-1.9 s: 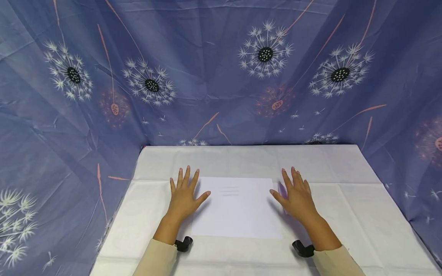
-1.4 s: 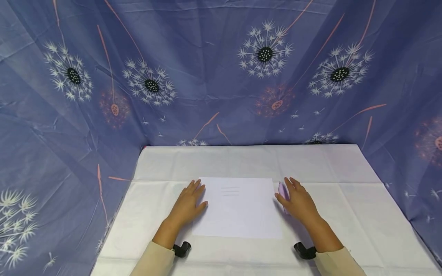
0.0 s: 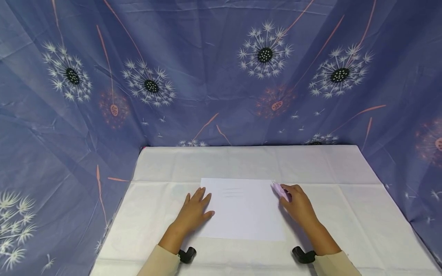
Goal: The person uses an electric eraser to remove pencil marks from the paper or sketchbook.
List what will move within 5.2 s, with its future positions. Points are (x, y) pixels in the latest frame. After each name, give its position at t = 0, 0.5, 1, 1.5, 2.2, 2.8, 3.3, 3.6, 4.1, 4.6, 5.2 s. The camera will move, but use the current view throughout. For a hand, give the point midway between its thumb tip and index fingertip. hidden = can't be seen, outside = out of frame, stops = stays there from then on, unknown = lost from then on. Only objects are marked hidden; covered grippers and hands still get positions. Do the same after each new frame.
lilac electric eraser: (281, 192) (275, 196) (269, 197) (262, 201) (259, 200) stops
right hand: (287, 193) (279, 196) (272, 196) (264, 200) (260, 199) stops

